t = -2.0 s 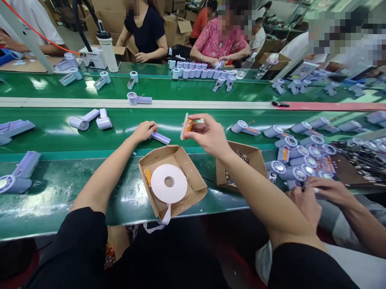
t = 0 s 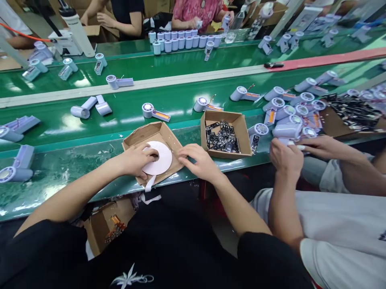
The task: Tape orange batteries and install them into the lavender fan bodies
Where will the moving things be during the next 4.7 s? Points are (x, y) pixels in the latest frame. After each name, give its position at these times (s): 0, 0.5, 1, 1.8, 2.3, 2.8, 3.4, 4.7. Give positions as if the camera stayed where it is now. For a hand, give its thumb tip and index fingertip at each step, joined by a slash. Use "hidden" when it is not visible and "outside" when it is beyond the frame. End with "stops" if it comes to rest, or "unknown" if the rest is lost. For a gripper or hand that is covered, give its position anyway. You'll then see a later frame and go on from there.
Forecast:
orange battery: (126, 150) (126, 150) (126, 150) (126, 150) (126, 150) (127, 153) (144, 162) (189, 161)
white tape roll: (154, 157) (146, 151) (135, 159) (99, 146) (109, 157) (117, 167) (122, 170) (86, 185)
shallow cardboard tray: (154, 153) (146, 144) (135, 148) (146, 158) (142, 158) stops
lavender fan body: (83, 108) (83, 108) (83, 108) (83, 108) (83, 108) (83, 108) (83, 108) (123, 102)
left hand: (146, 173)/(157, 163) (146, 175)/(152, 158) (137, 180)/(141, 162) (124, 169)/(113, 153) unknown
right hand: (179, 157)/(177, 157) (170, 164)/(169, 154) (177, 153)/(175, 142) (170, 154)/(166, 142) (132, 215)/(138, 212) (130, 155)/(129, 156) (146, 169)/(159, 166) (189, 165)/(190, 159)

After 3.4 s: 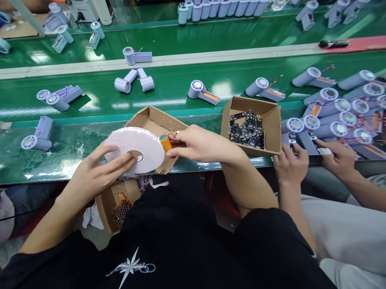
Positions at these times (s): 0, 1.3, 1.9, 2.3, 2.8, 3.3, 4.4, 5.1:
orange battery: (166, 144) (206, 153) (205, 129) (157, 87) (158, 99) hidden (167, 101) (174, 101)
white tape roll: (134, 153) (100, 163) stops
lavender fan body: (125, 82) (139, 83) (144, 100) (149, 101) (152, 103) (152, 101) (162, 100) (166, 100)
lavender fan body: (146, 80) (146, 80) (146, 80) (146, 80) (146, 80) (146, 80) (146, 80) (153, 72)
pair of lavender fan bodies: (59, 97) (59, 97) (59, 97) (59, 97) (59, 97) (59, 97) (59, 97) (24, 97)
left hand: (116, 167)/(140, 160) (142, 88)/(136, 82) (142, 98)/(141, 93) (144, 92)/(146, 95) (149, 90)/(151, 95) (152, 89)/(153, 95) (162, 88)/(163, 93) (104, 114)/(101, 101)
right hand: (162, 153)/(176, 152) (205, 156)/(206, 150) (200, 138)/(214, 121) (155, 95)/(151, 86) (158, 102)/(153, 98) (153, 105)/(152, 102) (169, 103)/(171, 101) (181, 88)/(178, 80)

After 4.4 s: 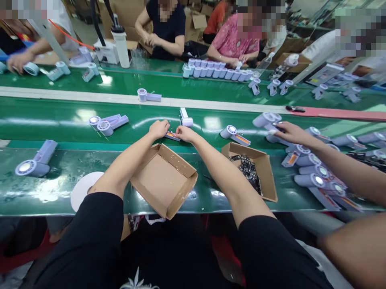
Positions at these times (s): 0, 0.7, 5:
lavender fan body: (186, 118) (189, 121) (115, 148)
pair of lavender fan bodies: (109, 124) (112, 129) (76, 159)
left hand: (170, 124)/(169, 128) (112, 141)/(112, 128) (85, 181)/(86, 181)
right hand: (174, 137)/(176, 135) (186, 128)/(184, 120) unknown

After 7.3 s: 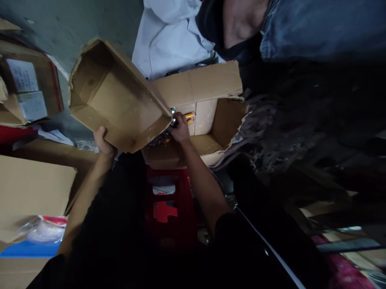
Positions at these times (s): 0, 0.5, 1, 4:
shallow cardboard tray: (119, 98) (127, 105) hidden hidden
left hand: (99, 125)/(103, 118) (106, 126)/(110, 123) unknown
right hand: (167, 126)/(170, 115) (169, 127)/(171, 115) (172, 123)/(174, 117) (184, 129)/(181, 121)

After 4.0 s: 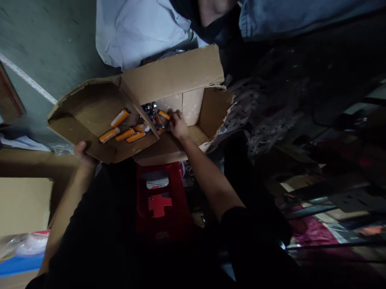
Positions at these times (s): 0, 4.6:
right hand: (170, 123)/(167, 114) (170, 134)/(172, 132)

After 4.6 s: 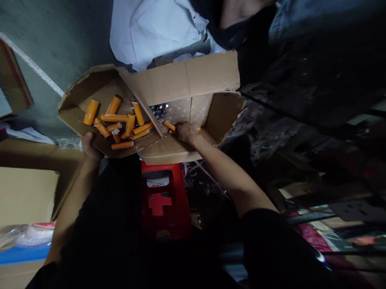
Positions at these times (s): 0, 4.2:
right hand: (174, 134)/(176, 131) (159, 101)/(166, 91)

